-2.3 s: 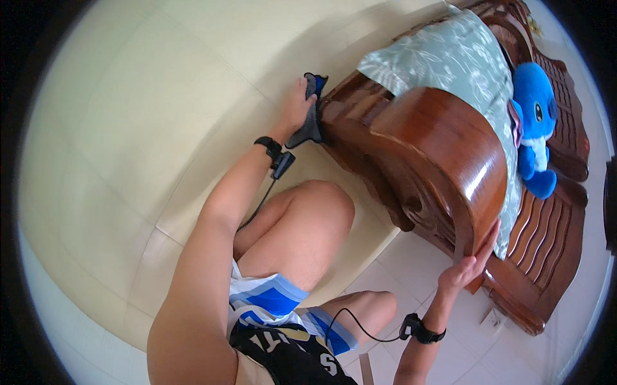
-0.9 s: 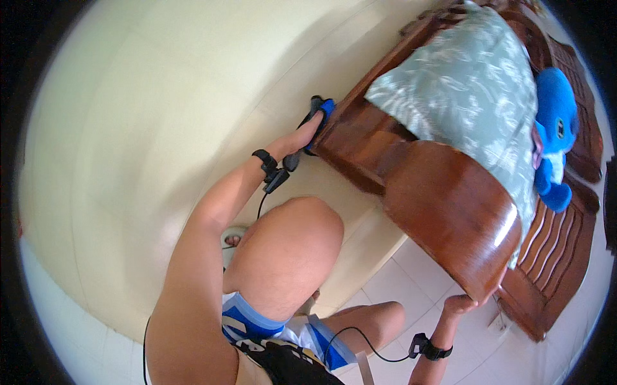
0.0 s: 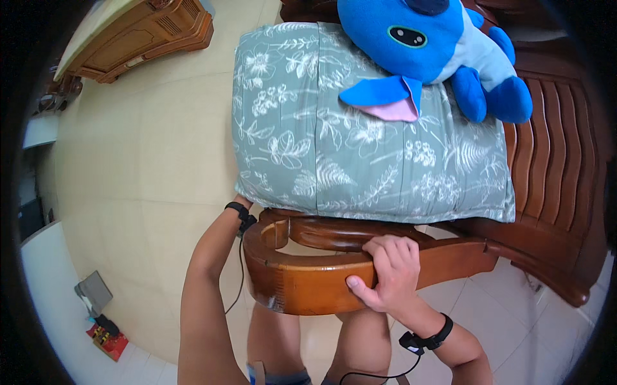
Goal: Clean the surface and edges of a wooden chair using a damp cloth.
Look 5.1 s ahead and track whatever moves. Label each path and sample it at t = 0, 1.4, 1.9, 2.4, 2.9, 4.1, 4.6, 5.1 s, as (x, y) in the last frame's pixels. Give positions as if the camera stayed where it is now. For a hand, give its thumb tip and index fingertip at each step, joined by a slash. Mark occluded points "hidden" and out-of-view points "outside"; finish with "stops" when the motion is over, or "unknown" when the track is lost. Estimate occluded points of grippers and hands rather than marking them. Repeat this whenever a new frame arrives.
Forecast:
blue and gray cleaning cloth: hidden (289, 61) (282, 85) (284, 130) (284, 74) (301, 9) (308, 19) (306, 42)
left hand: (265, 162)/(265, 157) (288, 72)/(286, 59) (278, 88)/(292, 76) (268, 156)/(282, 154) (284, 66)/(292, 68) (302, 28)/(302, 2) (315, 35)/(308, 10) (308, 31)/(314, 21)
right hand: (347, 277)/(371, 250) (199, 178)/(200, 180) (231, 121)/(235, 127) (245, 161)/(246, 163) (248, 143)/(248, 145) (243, 151)/(242, 154) (237, 146)/(239, 149) (234, 157)/(235, 160)

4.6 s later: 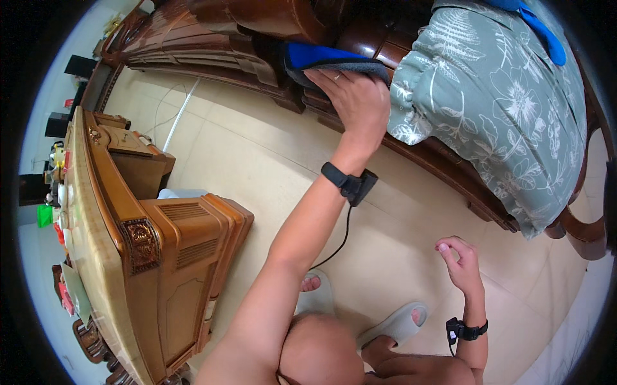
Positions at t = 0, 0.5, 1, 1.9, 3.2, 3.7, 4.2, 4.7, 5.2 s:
blue and gray cleaning cloth: (333, 63) (333, 102) (326, 116) (328, 130) (454, 201) (480, 216) (507, 235) (512, 185) (462, 219)
left hand: (365, 69)/(319, 55) (320, 91)/(305, 82) (323, 106)/(321, 98) (315, 113)/(324, 106) (445, 209)/(459, 192) (468, 235)/(476, 224) (465, 281)/(472, 272) (427, 266)/(435, 252) (387, 244)/(379, 232)
right hand: (441, 245)/(441, 245) (443, 256)/(442, 256) (441, 255)/(440, 253) (443, 258)/(440, 257) (457, 236)/(450, 234) (470, 239)/(481, 219) (508, 241)/(493, 232) (513, 201)/(501, 186) (497, 223)/(496, 204)

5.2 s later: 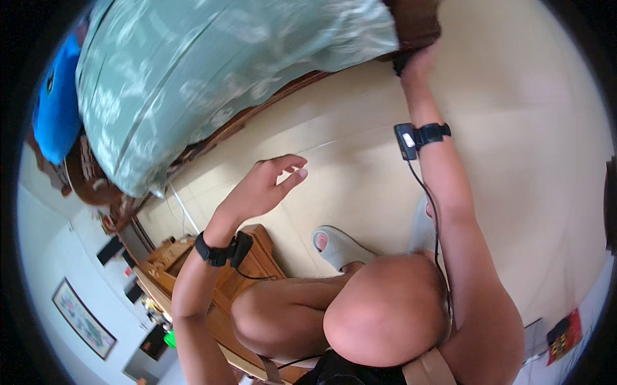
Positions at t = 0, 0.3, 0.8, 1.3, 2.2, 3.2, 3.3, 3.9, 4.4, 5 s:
blue and gray cleaning cloth: (400, 64) (406, 54) (398, 62) (335, 108) (235, 132) (237, 115) (232, 121) (239, 116) (227, 110) (304, 84)
left hand: (304, 172)/(303, 164) (311, 142)/(317, 147) (328, 137)/(336, 140) (301, 120)/(316, 118) (225, 124)/(226, 115) (225, 117)/(228, 123) (222, 118)/(227, 119) (245, 101)/(247, 94) (267, 82)/(250, 78) (307, 95)/(310, 81)
right hand: (442, 31)/(421, 14) (450, 42)/(424, 22) (450, 19)/(413, 11) (328, 94)/(336, 95) (297, 176)/(300, 160) (314, 136)/(313, 122) (320, 139)/(319, 125) (337, 143)/(337, 132) (337, 134)/(336, 123) (273, 164)/(263, 110)

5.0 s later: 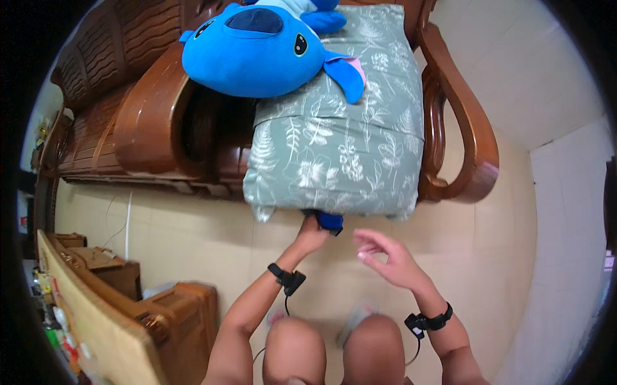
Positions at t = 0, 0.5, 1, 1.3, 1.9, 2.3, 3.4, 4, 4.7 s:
blue and gray cleaning cloth: (328, 221) (374, 323) (441, 279) (450, 248) (341, 207) (356, 244) (398, 276) (378, 269) (364, 301)
blue Stitch plush toy: (270, 43) (270, 43) (263, 73) (237, 51) (60, 122) (69, 132) stops
green leaf-patterned pillow: (342, 135) (342, 135) (342, 135) (342, 135) (342, 135) (357, 113) (127, 80) (99, 82) (99, 82)
purple fabric bag with hearts: hidden hidden hidden hidden hidden hidden (328, 133) (332, 133) (330, 118)
left hand: (327, 229)/(331, 221) (355, 353)/(356, 336) (241, 96)/(236, 110) (158, 25)/(149, 31) unknown
right hand: (360, 262)/(356, 239) (406, 317)/(409, 288) (451, 286)/(450, 276) (464, 256)/(469, 248) (372, 210)/(381, 203) (390, 259)/(398, 251) (417, 287)/(426, 285) (400, 292)/(406, 286) (402, 318)/(408, 314)

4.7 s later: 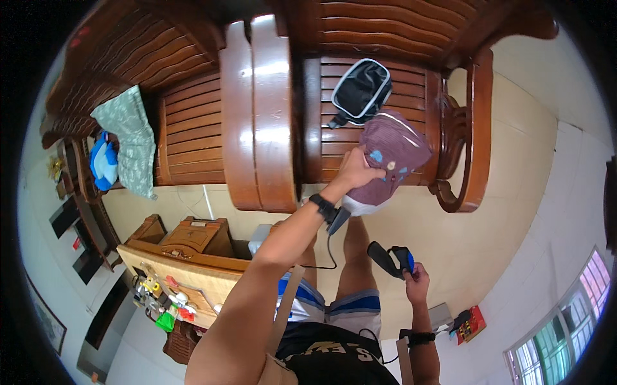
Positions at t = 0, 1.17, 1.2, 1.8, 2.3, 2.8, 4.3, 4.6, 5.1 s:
blue and gray cleaning cloth: (391, 260) (390, 165) (395, 161) (426, 121) (420, 146) (403, 145) (390, 127) (385, 122) (377, 117)
purple fabric bag with hearts: (386, 162) (166, 124) stops
black pouch with white trim: (362, 91) (362, 91) (362, 91) (337, 94) (350, 97) (168, 100) (188, 100) stops
left hand: (380, 175)/(369, 154) (346, 134)/(337, 109) (347, 131)/(339, 103) (324, 117)/(335, 103) (347, 115)/(345, 107) (174, 146)/(161, 131) (263, 85)/(236, 74) (258, 84)/(234, 76) (354, 119)/(347, 117)
right hand: (405, 270)/(407, 269) (404, 178)/(401, 188) (410, 174)/(406, 186) (435, 125)/(430, 142) (439, 135)/(428, 148) (419, 133)/(410, 137) (390, 152)/(390, 164) (399, 130)/(410, 127) (377, 125)/(378, 121)

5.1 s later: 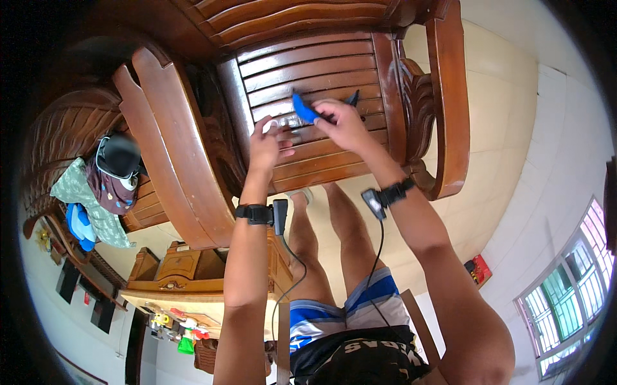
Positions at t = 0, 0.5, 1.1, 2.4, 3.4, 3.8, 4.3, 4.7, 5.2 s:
blue and gray cleaning cloth: (313, 110) (307, 116) (321, 124) (278, 122) (331, 85) (365, 75) (274, 74) (387, 76) (388, 72)
left hand: (285, 121)/(280, 118) (289, 105)/(289, 79) (291, 174)/(289, 172) (285, 151)/(266, 140) (281, 116)/(260, 106) (284, 115)/(262, 103) (282, 118)/(254, 109) stops
right hand: (315, 120)/(316, 113) (339, 153)/(333, 145) (316, 161)/(326, 160) (277, 150)/(252, 130) (314, 95)/(314, 65) (347, 60)/(372, 44) (253, 85)/(245, 62) (374, 67)/(390, 49) (375, 61)/(392, 42)

